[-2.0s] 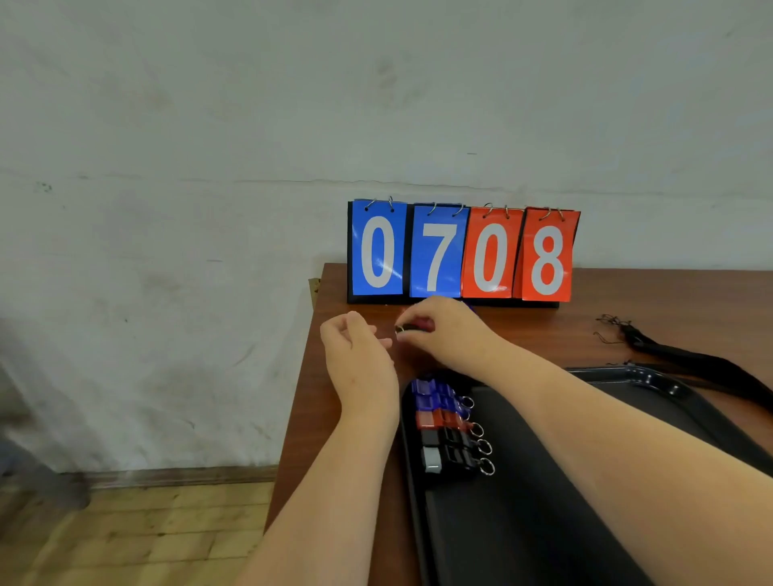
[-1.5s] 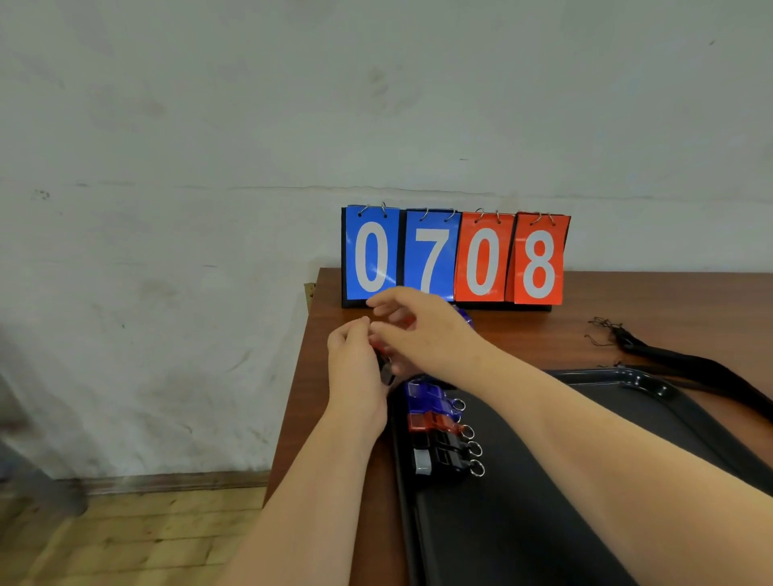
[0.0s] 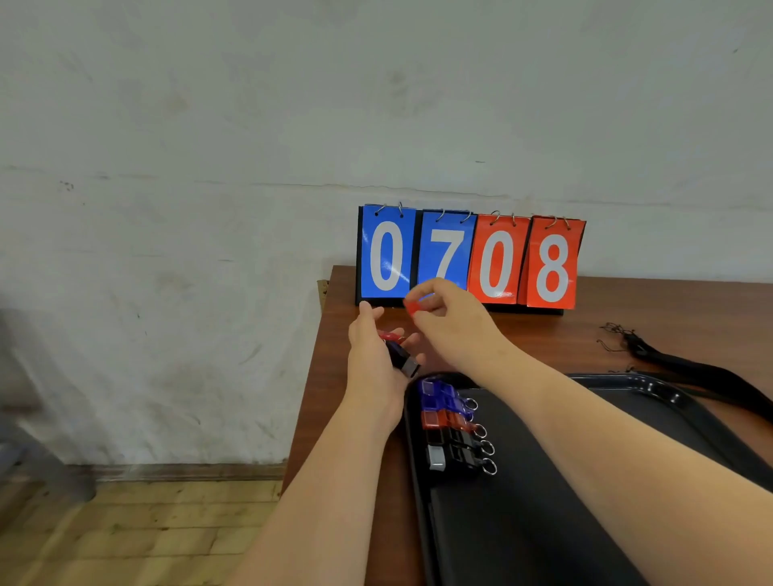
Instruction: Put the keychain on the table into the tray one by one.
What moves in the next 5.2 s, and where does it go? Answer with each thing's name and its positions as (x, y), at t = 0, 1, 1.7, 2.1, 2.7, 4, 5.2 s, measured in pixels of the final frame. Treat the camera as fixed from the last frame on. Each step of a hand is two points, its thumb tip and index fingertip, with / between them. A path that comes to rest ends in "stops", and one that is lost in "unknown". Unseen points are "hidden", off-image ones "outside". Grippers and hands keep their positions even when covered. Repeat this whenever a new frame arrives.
blue whistle keychain: hidden (469, 324) (524, 402) (493, 451) (458, 499) (455, 486) (462, 506)
red whistle keychain: (413, 308) (393, 326) (408, 381) (398, 476) (401, 472) (401, 466) (496, 514)
black whistle keychain: (403, 359) (394, 354) (400, 412) (396, 493) hidden (395, 488) hidden
left hand: (369, 305)/(389, 309) (387, 298)/(403, 316) (386, 327)/(407, 355) (375, 401)/(406, 440) (373, 399)/(404, 432) (370, 398)/(403, 424) (380, 401)/(414, 408)
right hand: (415, 307)/(408, 295) (465, 332)/(457, 327) (532, 420)/(520, 397) (506, 466)/(504, 447) (472, 511)/(467, 474) (479, 489)/(463, 467) (491, 497)/(477, 475)

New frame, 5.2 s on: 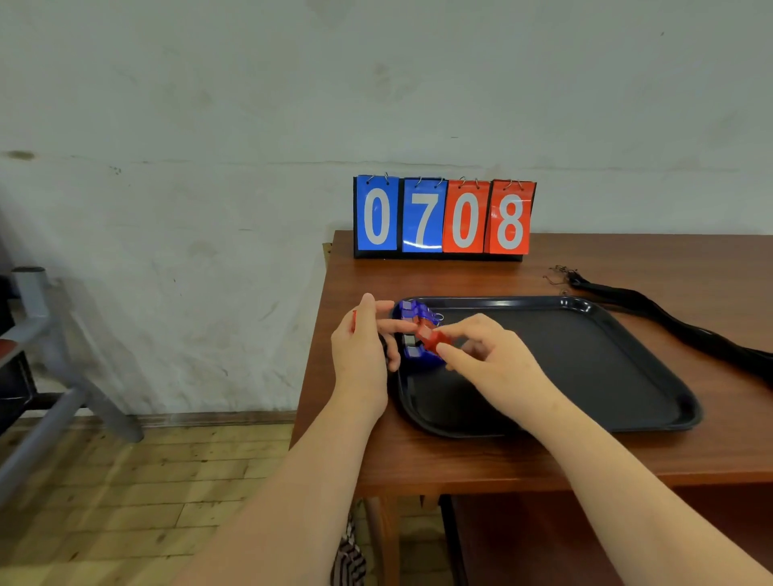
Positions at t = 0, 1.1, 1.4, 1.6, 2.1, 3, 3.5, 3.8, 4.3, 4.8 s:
red whistle keychain: (432, 340) (423, 368) stops
red whistle keychain: hidden hidden hidden hidden hidden (427, 318) (424, 375) (423, 383) stops
left hand: (369, 296)/(392, 305) (368, 297)/(392, 302) (368, 297)/(392, 303) (368, 297)/(392, 303) (360, 294)/(393, 308) (353, 290)/(399, 299) stops
right hand: (437, 346)/(428, 332) (438, 371)/(427, 359) (438, 369)/(426, 353) (438, 369)/(424, 350) (430, 353)/(422, 333) (431, 322)/(421, 309) (432, 382)/(424, 363) (428, 391)/(425, 366) (433, 383)/(427, 376) (437, 383)/(432, 381)

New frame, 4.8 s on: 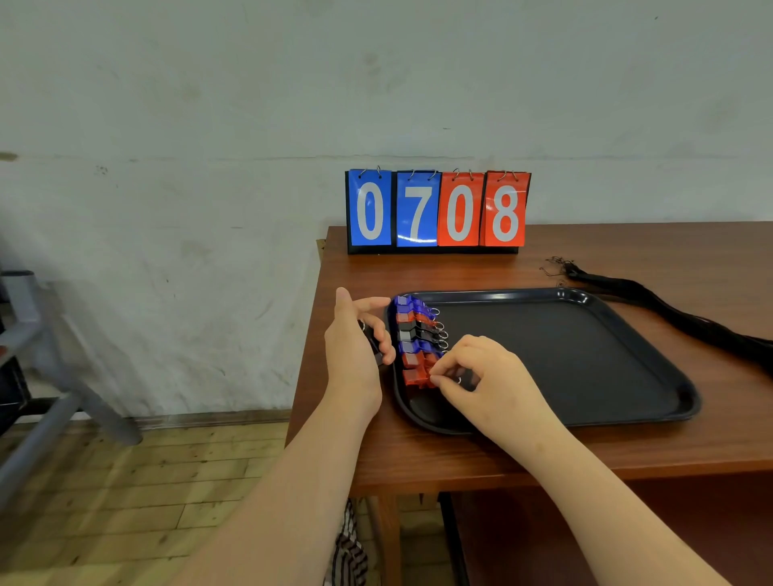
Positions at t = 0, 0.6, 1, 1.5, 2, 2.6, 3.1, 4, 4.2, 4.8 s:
black whistle keychain: (371, 341) (371, 341) (371, 341) (371, 341) (369, 344) (363, 339) (378, 312) (442, 387) (440, 392) (442, 393)
left hand: (345, 290)/(392, 300) (346, 290)/(392, 302) (348, 290)/(392, 303) (350, 290)/(392, 303) (344, 292)/(386, 300) (360, 319)/(371, 303) (357, 308)/(370, 299) (353, 303)/(375, 302) stops
right hand: (433, 379)/(428, 377) (429, 380)/(426, 376) (428, 377)/(425, 374) (429, 375)/(425, 373) (431, 366)/(428, 357) (365, 340)/(359, 312) (380, 322)/(379, 305) (436, 398)/(436, 375) (433, 403)/(430, 378) (452, 403)/(454, 385)

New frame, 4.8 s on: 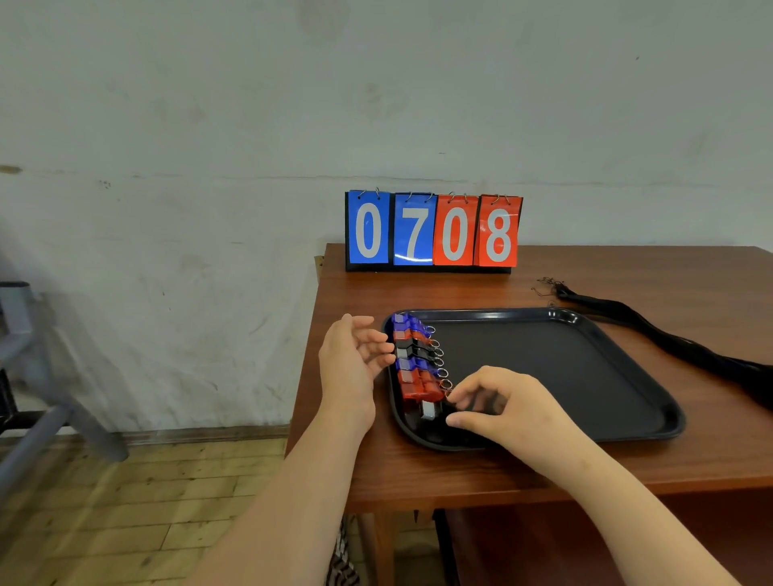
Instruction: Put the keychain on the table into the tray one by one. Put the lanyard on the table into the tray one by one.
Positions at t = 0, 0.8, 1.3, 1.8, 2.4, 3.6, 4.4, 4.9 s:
black whistle keychain: (440, 411) (420, 406) (421, 404) (422, 403) (410, 393) stops
black plastic tray: (527, 375) (527, 375) (527, 375) (527, 375) (513, 378) (485, 372) (507, 373) (507, 373)
black lanyard: hidden hidden hidden hidden hidden hidden (662, 335) (690, 361)
left hand: (351, 318)/(374, 320) (350, 318)/(374, 321) (351, 319)/(374, 321) (360, 329)/(373, 324) (382, 335)/(381, 321) (372, 321)/(360, 316) (593, 324)/(603, 321) (605, 314)/(610, 302)
right hand: (449, 420)/(450, 403) (429, 413)/(429, 405) (432, 410)/(431, 404) (433, 405)/(432, 394) (603, 364)/(608, 347) (589, 357)/(594, 344) (610, 328)/(600, 308) (621, 317)/(614, 318)

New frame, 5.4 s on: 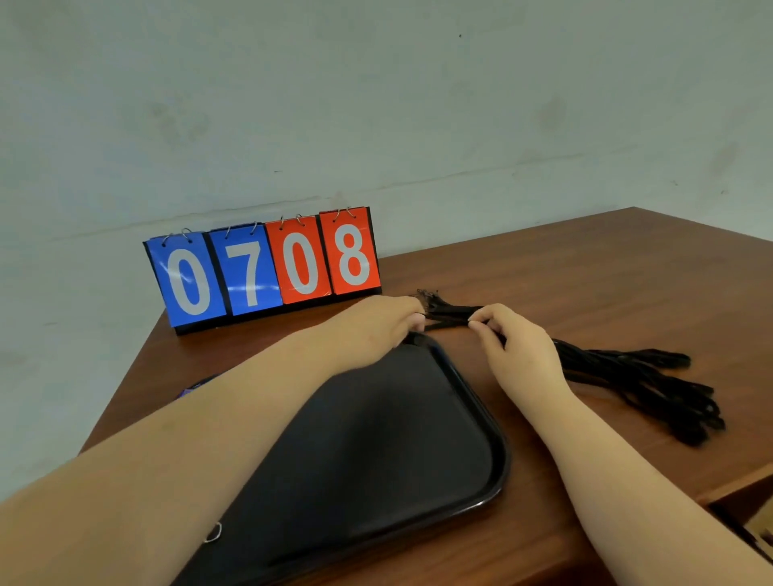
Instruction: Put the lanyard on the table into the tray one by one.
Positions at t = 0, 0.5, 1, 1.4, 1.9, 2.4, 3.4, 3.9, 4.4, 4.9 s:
black lanyard: (531, 356) (385, 328) (397, 344) (407, 347) (413, 347) (413, 345) (427, 343) stops
black lanyard: hidden hidden hidden hidden hidden hidden hidden (539, 337) (538, 332) (474, 313)
left hand: (417, 320)/(417, 327) (257, 336)/(251, 338) (233, 369)/(242, 369) (238, 381)/(239, 384) (238, 381)/(238, 386) (238, 380)/(239, 389) (348, 339)/(350, 344) (433, 318)/(443, 308) (474, 276)/(490, 269) (382, 230)/(439, 197)
right hand: (475, 322)/(471, 322) (402, 326)/(401, 327) (418, 344)/(411, 343) (425, 338)/(421, 334) (428, 338)/(422, 334) (427, 335)/(421, 331) (471, 329)/(456, 316) (475, 303)/(472, 303) (489, 277)/(482, 275) (460, 290)/(453, 295)

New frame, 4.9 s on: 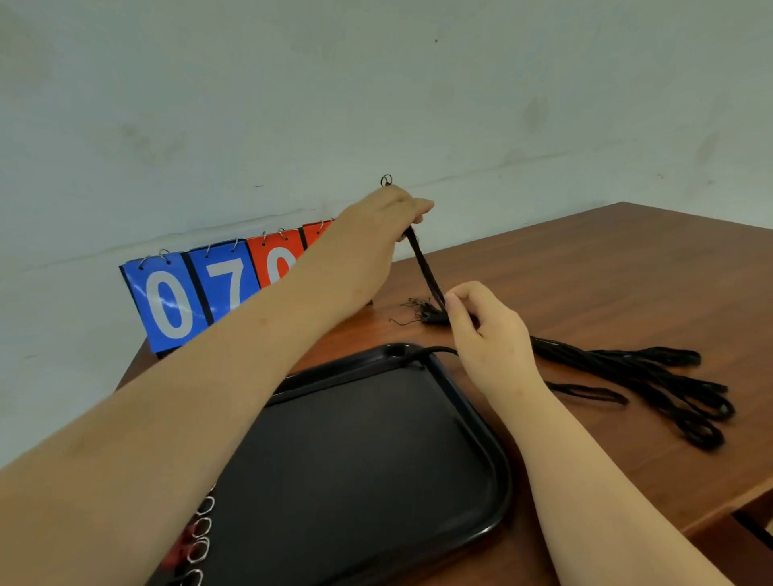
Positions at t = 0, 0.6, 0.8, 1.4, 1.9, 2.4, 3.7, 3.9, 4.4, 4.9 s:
black lanyard: (465, 321) (364, 349) (351, 357) (357, 371) (370, 376) (373, 377) (439, 354) (439, 354) (439, 354) hidden
black lanyard: hidden hidden hidden hidden hidden hidden (546, 342) (542, 342) (529, 316) (544, 307)
left hand: (364, 239)/(421, 201) (165, 385)/(185, 379) (155, 404)/(171, 400) (193, 416)/(204, 412) (207, 422)/(217, 423) (202, 424)/(221, 422) (399, 343)/(412, 346) (422, 346)/(434, 351) (449, 327)/(454, 289) (474, 322)/(484, 304)
right hand: (450, 297)/(443, 303) (418, 331)/(403, 329) (421, 334)/(407, 336) (436, 346)/(443, 350) (443, 350)/(442, 341) (445, 351)/(441, 335) (500, 335)/(501, 296) (503, 323)/(507, 316) (493, 292)/(491, 290) (530, 279)/(519, 270)

